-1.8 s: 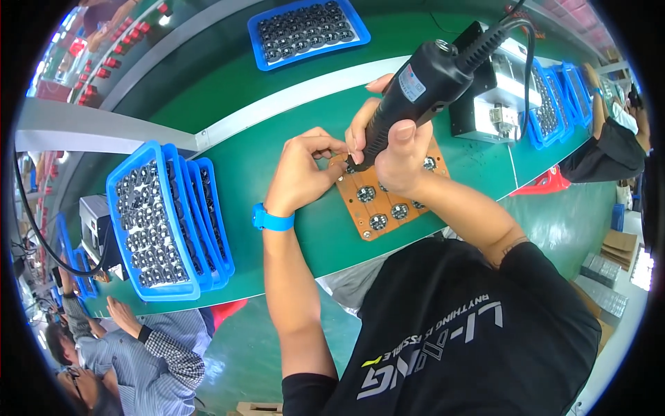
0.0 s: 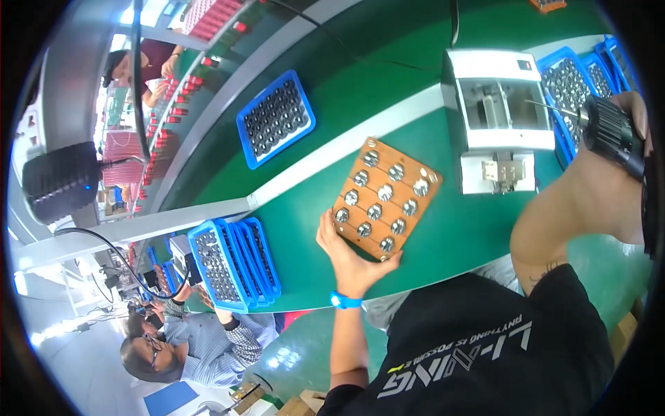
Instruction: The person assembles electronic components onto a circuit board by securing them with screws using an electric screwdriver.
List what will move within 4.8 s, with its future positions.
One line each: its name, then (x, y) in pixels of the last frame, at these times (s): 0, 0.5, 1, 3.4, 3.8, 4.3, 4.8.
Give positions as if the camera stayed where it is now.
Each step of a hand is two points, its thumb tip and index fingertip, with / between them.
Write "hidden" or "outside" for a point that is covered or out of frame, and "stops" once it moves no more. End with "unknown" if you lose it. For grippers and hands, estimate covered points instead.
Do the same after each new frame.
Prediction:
black electric screwdriver: hidden hidden hidden (629, 162) (595, 153) (574, 156) (499, 209)
orange fixture board with round components: (383, 196) (382, 166) (232, 196) stops
orange fixture board with round components: hidden outside outside (370, 172) (373, 198) (378, 196) (379, 194)
left hand: (397, 249)/(333, 211) (390, 221)/(329, 203) (358, 124)/(353, 127) (334, 207)/(343, 196) (333, 225)/(326, 210) (380, 243)/(366, 231) (413, 233)/(406, 226)

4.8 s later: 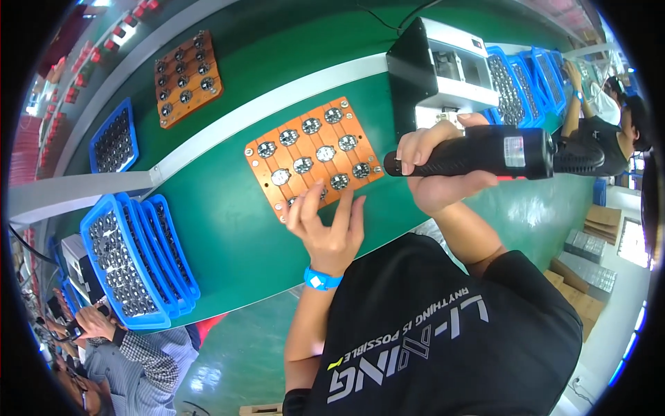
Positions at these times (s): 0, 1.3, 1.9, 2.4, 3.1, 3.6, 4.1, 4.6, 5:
black electric screwdriver: (478, 153) (421, 117) (480, 146) (578, 160) (580, 160) (529, 159) (465, 166) (430, 134) (466, 138)
left hand: (353, 201)/(348, 192) (361, 247)/(367, 242) (346, 288)/(348, 280) (338, 285)/(337, 282) (337, 310)/(346, 285) (357, 216)/(350, 206) (358, 203)/(344, 193) (349, 200)/(340, 191) (349, 202)/(342, 190)
right hand: (507, 190)/(456, 110) (391, 147)/(383, 105) (489, 164)/(445, 104) (603, 186)/(575, 108) (596, 196)/(568, 107) (563, 187)/(516, 104) (482, 209)/(437, 113) (397, 176)/(386, 118) (476, 191)/(428, 91)

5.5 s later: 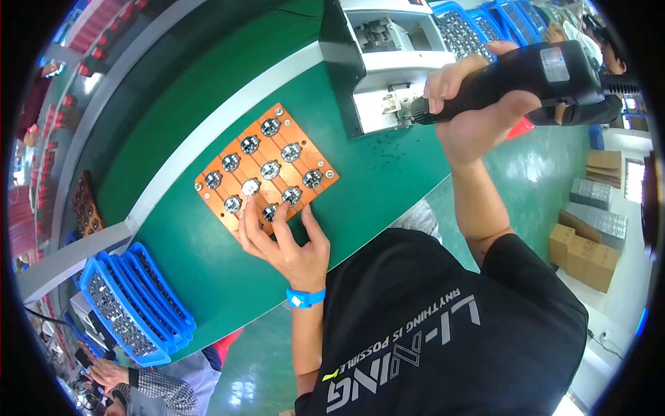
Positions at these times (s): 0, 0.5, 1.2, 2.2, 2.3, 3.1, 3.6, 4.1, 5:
black electric screwdriver: (511, 83) (436, 102) (510, 87) (341, 160) (339, 165) (337, 183) (271, 132) (510, 80) (354, 140)
right hand: (545, 109)/(483, 39) (497, 110)/(400, 48) (552, 118)/(487, 42) (378, 208)/(306, 112) (377, 216)/(304, 117) (375, 244)/(304, 147) (255, 189)/(245, 120) (548, 114)/(480, 35) (429, 192)/(311, 104)

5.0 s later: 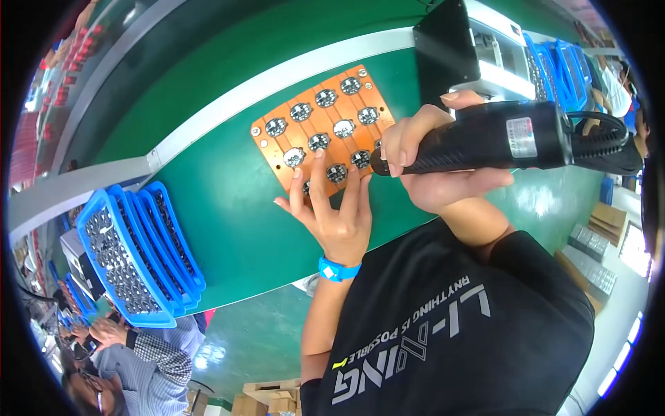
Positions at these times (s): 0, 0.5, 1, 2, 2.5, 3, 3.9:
black electric screwdriver: (480, 137) (450, 134) (458, 119) (550, 141) (441, 167) (438, 185) (440, 205)
left hand: (364, 181)/(357, 175) (363, 179)/(358, 175) (341, 184)/(331, 177) stops
right hand: (521, 201)/(453, 90) (463, 185)/(394, 93) (481, 181)/(412, 71) (577, 187)/(537, 97) (471, 226)/(410, 116) (459, 238)/(413, 142) (456, 259)/(425, 161)

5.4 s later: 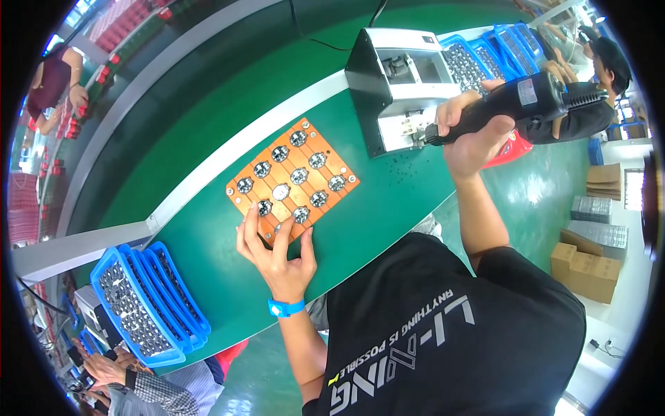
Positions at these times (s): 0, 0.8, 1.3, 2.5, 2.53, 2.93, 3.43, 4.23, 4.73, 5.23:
black electric screwdriver: (499, 108) (500, 105) (415, 143) (321, 189) (319, 189) (295, 177) (512, 106) (388, 166) (303, 198) (299, 213)
left hand: (306, 232)/(293, 221) (304, 234)/(294, 221) (305, 231)/(293, 218) (305, 231)/(293, 222) (305, 231)/(293, 222) (306, 232)/(295, 224) (273, 242)/(258, 233) (289, 244)/(278, 232) (288, 237)/(282, 232) (288, 237)/(282, 232)
right hand: (516, 129)/(483, 80) (520, 121)/(484, 79) (472, 171)/(378, 104) (350, 229)/(295, 166) (348, 230)/(294, 167) (290, 227)/(272, 173) (548, 131)/(493, 65) (440, 202)/(340, 130) (333, 233)/(274, 170) (323, 257)/(266, 188)

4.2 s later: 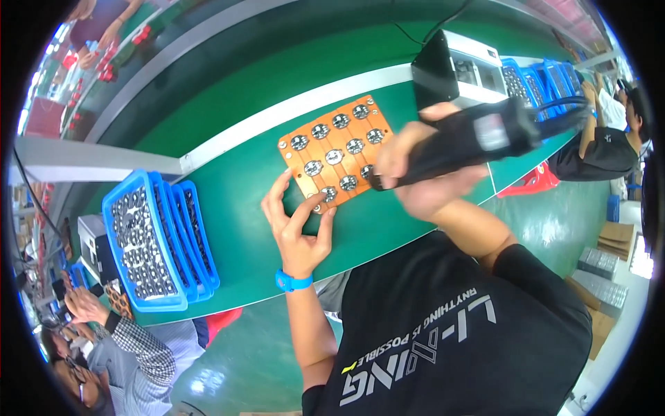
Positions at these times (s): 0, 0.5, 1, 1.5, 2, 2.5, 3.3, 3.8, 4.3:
black electric screwdriver: (461, 141) (377, 154) (373, 166) (337, 136) (429, 133) (549, 121) (485, 122) (362, 140) (324, 153)
right hand: (499, 181)/(424, 103) (404, 189)/(349, 126) (390, 211)/(339, 140) (333, 179)/(311, 134) (454, 183)/(383, 87) (569, 142)/(537, 90) (533, 161)/(448, 85) (398, 169)/(329, 123) (332, 203)/(295, 150)

